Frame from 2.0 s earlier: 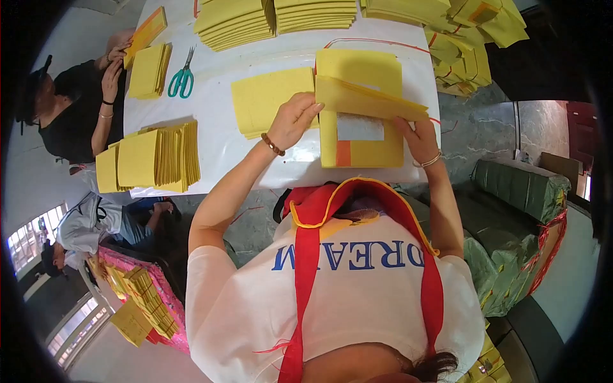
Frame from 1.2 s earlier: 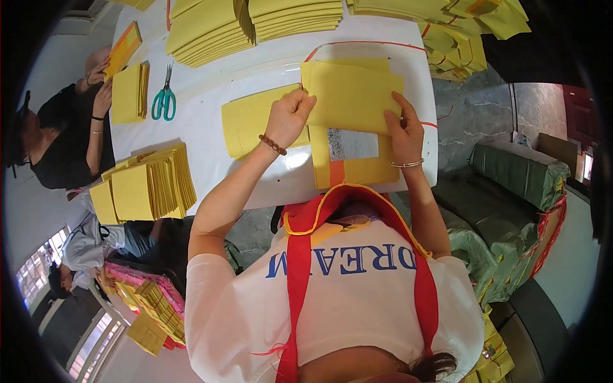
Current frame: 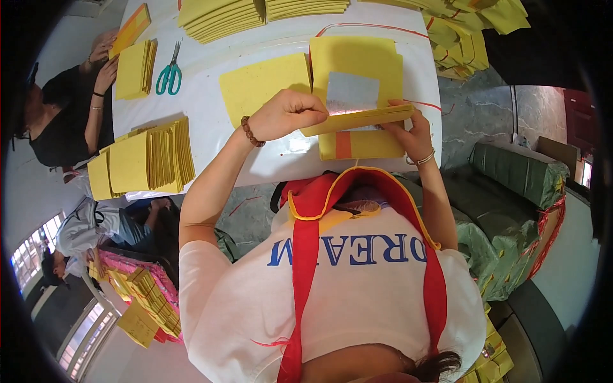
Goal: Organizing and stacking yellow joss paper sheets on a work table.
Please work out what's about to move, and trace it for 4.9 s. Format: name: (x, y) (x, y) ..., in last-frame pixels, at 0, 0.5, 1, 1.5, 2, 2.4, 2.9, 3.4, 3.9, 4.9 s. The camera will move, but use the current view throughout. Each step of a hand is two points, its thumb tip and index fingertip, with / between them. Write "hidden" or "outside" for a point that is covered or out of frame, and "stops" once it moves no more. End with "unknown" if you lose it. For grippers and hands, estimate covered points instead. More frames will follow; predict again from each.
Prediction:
pile of folded yellow joss paper: (264, 86) (264, 86) (264, 86) (264, 86) (264, 86) (264, 86) (264, 86) (264, 85) (280, 93) (267, 92)
thin bunch of yellow joss sheets: (358, 117) (357, 124) (356, 117) (356, 116) (356, 119) (357, 121) (354, 112) (376, 104) (385, 75) (375, 84)
left hand: (321, 117)/(322, 120) (319, 122)/(322, 126) (315, 111)/(320, 116) (316, 108)/(321, 114) (315, 112)/(319, 118) (316, 120)/(322, 123) (313, 101)/(319, 105) (289, 116)/(289, 103) (280, 87)/(278, 89) (327, 94)/(322, 93)
right hand: (388, 122)/(389, 102) (389, 126)/(391, 104) (388, 126)/(392, 102) (388, 125)/(391, 101) (388, 126)/(391, 103) (387, 128)/(390, 104) (387, 125)/(390, 103) (395, 116)/(396, 111) (400, 103)/(397, 93) (395, 109)/(392, 102)

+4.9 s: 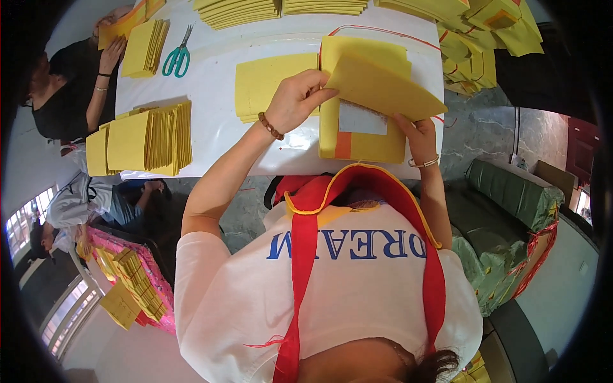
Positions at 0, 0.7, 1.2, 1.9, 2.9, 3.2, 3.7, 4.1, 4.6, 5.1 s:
thin bunch of yellow joss sheets: (381, 88) (369, 102) (362, 94) (366, 92) (364, 91) (387, 82) (272, 55) (277, 77) hidden hidden
left hand: (332, 93)/(327, 92) (320, 121)/(315, 121) (327, 103)/(318, 110) (361, 97)/(366, 72) (365, 123)/(387, 101) (375, 97)/(391, 82) (249, 87)/(251, 58) (281, 103)/(289, 82) (259, 79)/(249, 70) (254, 82)/(254, 83)
right hand: (397, 116)/(395, 108) (393, 127)/(395, 111) (392, 109)/(398, 96) (389, 106)/(398, 94) (396, 124)/(400, 101) (374, 155)/(374, 148) (291, 123)/(279, 102) (295, 138)/(283, 113) (307, 118)/(304, 105) (307, 119)/(304, 104)

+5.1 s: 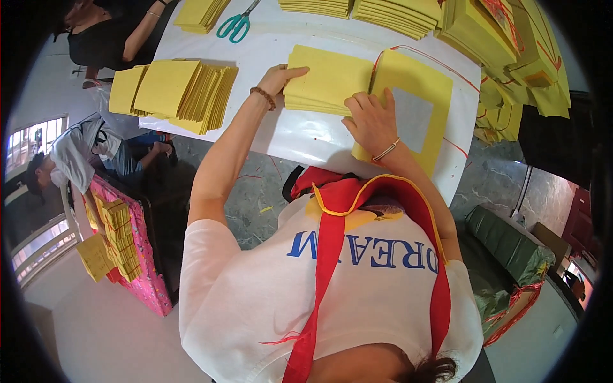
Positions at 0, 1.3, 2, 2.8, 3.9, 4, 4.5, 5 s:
pile of folded yellow joss paper: (328, 80) (312, 63) (309, 49) (319, 42) stops
left hand: (309, 70)/(304, 72) (271, 42)/(288, 50) (288, 56)/(271, 37) (312, 37)/(303, 17) (339, 73)/(344, 48) (339, 74)/(344, 48) (372, 107)/(365, 86) (368, 114)/(372, 96)
right hand: (348, 120)/(350, 105) (334, 54)/(356, 46) (335, 50)/(350, 30) (324, 69)/(329, 52) (452, 133)/(453, 121) (447, 130)/(448, 119) (435, 136)/(433, 123) (434, 138)/(443, 123)

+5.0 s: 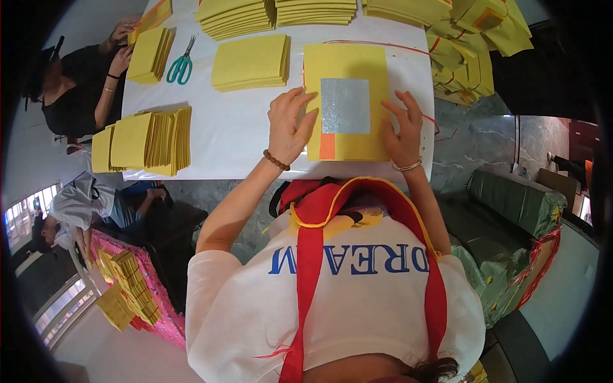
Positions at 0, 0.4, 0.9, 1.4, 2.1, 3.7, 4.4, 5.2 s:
thin bunch of yellow joss sheets: hidden (345, 105) (347, 117) (349, 125) (348, 125) (351, 97) stops
left hand: (313, 115)/(310, 96) (323, 162)/(331, 142) (317, 131)/(318, 128) (315, 123)/(317, 128) (305, 122)/(310, 126) (321, 100)/(316, 101) (317, 97)/(311, 97) (358, 117)/(361, 84)
right hand: (389, 117)/(393, 99) (372, 130)/(372, 119) (396, 112)/(377, 111) (375, 133)/(379, 109) (370, 134)/(372, 111) (374, 110)/(387, 92) (372, 105)/(384, 93) (372, 108)/(380, 97)

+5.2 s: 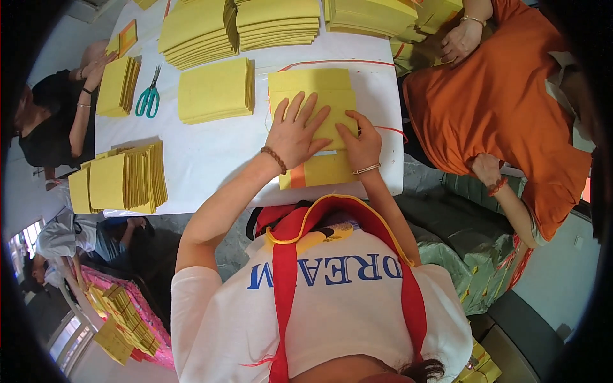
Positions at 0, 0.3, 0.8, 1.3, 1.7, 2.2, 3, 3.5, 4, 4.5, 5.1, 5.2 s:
thin bunch of yellow joss sheets: (318, 117) (317, 117) (314, 119) (246, 61) (223, 85) (220, 83) (214, 80) stops
thin bunch of yellow joss sheets: hidden hidden hidden hidden hidden hidden (315, 129) (318, 152) (317, 148) (317, 137) (314, 128) (313, 128)
left hand: (327, 139)/(328, 106) (323, 142)/(326, 111) (320, 150)/(327, 128) (224, 89)/(238, 66) (222, 110)/(228, 87) (218, 107)/(225, 80) (299, 177)/(298, 163) (299, 160)/(297, 159) (297, 154)/(297, 154) (274, 152)/(294, 139) (285, 139)/(286, 139) (285, 137)/(288, 137)
right hand: (340, 127)/(348, 115) (318, 134)/(328, 103) (352, 122)/(352, 99) (372, 133)/(373, 118) (368, 137)/(368, 124) (347, 148)/(347, 134) (351, 140)/(346, 132) (358, 133)/(347, 130) (355, 145)/(347, 136) (355, 148)/(352, 136) (348, 135)/(357, 116) (346, 134)/(356, 114)

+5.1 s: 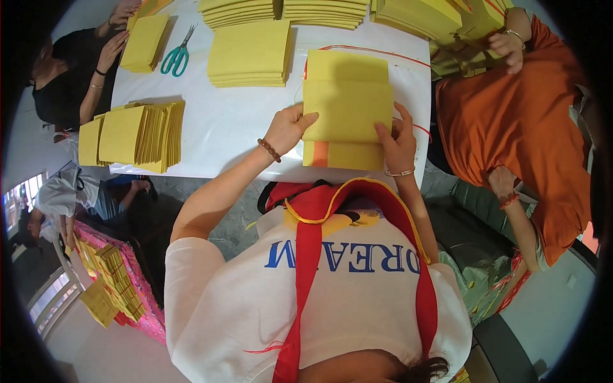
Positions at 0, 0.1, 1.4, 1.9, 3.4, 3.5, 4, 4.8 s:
thin bunch of yellow joss sheets: (348, 111) (347, 111) (351, 110) (345, 66) (246, 46) stops
thin bunch of yellow joss sheets: hidden hidden hidden hidden (347, 109) (347, 109) (349, 129) (350, 120)
left hand: (315, 118)/(315, 118) (315, 116)/(317, 117) (349, 143)/(357, 115) (310, 79)/(328, 54) (323, 161)/(330, 144) (326, 161)/(330, 144) (327, 137)/(326, 138) (306, 132)/(326, 119)
right hand: (378, 125)/(389, 108) (377, 123)/(390, 106) (358, 137)/(366, 110) (383, 151)/(412, 122) (371, 152)/(376, 130) (374, 151)/(377, 130) (397, 147)/(377, 133) (380, 147)/(380, 134)

